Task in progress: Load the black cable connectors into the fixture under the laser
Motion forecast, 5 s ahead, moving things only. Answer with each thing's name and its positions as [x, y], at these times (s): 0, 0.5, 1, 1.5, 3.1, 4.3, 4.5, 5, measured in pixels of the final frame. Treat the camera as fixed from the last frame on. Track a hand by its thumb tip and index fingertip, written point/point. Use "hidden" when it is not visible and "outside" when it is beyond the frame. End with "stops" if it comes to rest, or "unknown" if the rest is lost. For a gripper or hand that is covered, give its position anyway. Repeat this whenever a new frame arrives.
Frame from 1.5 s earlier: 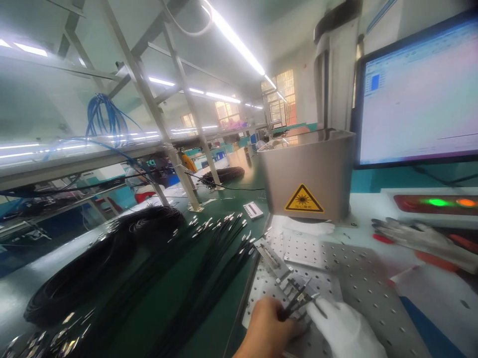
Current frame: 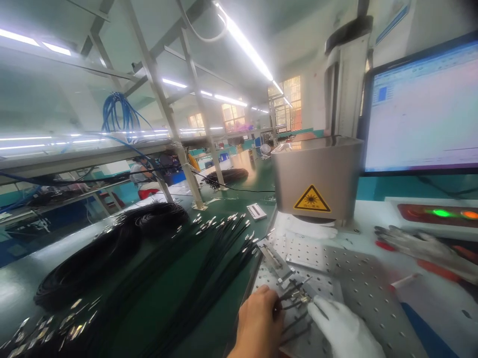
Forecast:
bunch of black cables with metal connectors: [288, 304] [290, 310] [281, 298] [291, 295] [292, 298] [302, 305] [289, 303] [289, 301]
left hand: [276, 316]/[280, 318] [278, 319]/[283, 322] [275, 297]/[272, 309] [286, 299]/[286, 304] [284, 295]/[288, 293] unknown

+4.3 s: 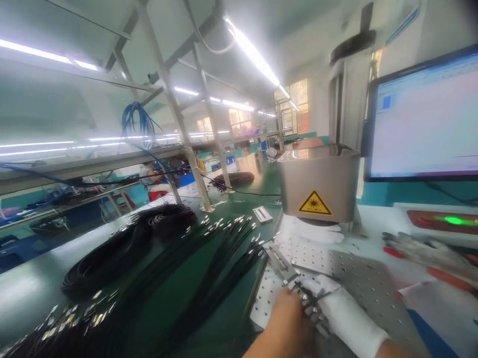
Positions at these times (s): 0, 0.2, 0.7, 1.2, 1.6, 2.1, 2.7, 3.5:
bunch of black cables with metal connectors: [306, 301] [293, 298] [294, 296] [297, 300] [294, 300] [287, 295] [288, 297] [293, 304]
right hand: [312, 285]/[303, 284] [329, 289]/[312, 278] [326, 287]/[311, 280] [325, 289]/[310, 283] [304, 285]/[311, 292] [301, 284]/[311, 289] [302, 282]/[310, 289] [302, 283]/[302, 284]

